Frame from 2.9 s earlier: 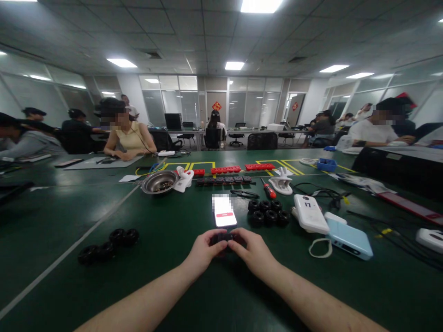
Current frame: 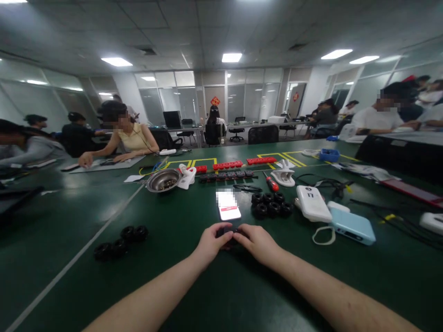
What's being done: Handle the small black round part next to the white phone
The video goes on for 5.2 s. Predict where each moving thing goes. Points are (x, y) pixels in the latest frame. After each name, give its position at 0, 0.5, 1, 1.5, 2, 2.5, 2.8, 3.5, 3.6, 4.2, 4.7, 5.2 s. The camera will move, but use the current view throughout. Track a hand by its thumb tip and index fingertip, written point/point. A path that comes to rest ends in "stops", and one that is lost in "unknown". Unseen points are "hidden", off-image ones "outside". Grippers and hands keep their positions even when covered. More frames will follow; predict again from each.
right hand: (234, 236)/(235, 237) (232, 237)/(231, 230) (234, 237)/(230, 225) (234, 234)/(234, 234) (234, 234)/(233, 234) (234, 235)/(233, 233) (233, 244)/(230, 223) (235, 234)/(233, 230) stops

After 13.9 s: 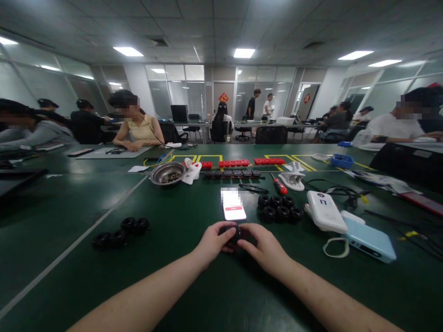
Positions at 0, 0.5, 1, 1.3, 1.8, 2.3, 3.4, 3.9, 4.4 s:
small black round wheel: (235, 235) (237, 236) (235, 236) (236, 236) (236, 238) (235, 237) (235, 235) (236, 236) (250, 245)
left hand: (237, 229)/(236, 225) (239, 232)/(239, 226) (238, 229)/(237, 225) (238, 230)/(237, 226) (240, 231)/(238, 226) (239, 232)/(238, 227) (239, 231)/(237, 226) (239, 231)/(238, 226) (251, 266)/(252, 235)
right hand: (240, 241)/(238, 231) (240, 245)/(237, 231) (239, 243)/(236, 230) (241, 237)/(238, 230) (240, 239)/(240, 234) (240, 238)/(240, 235) (240, 240)/(239, 233) (240, 240)/(239, 236) (249, 253)/(243, 240)

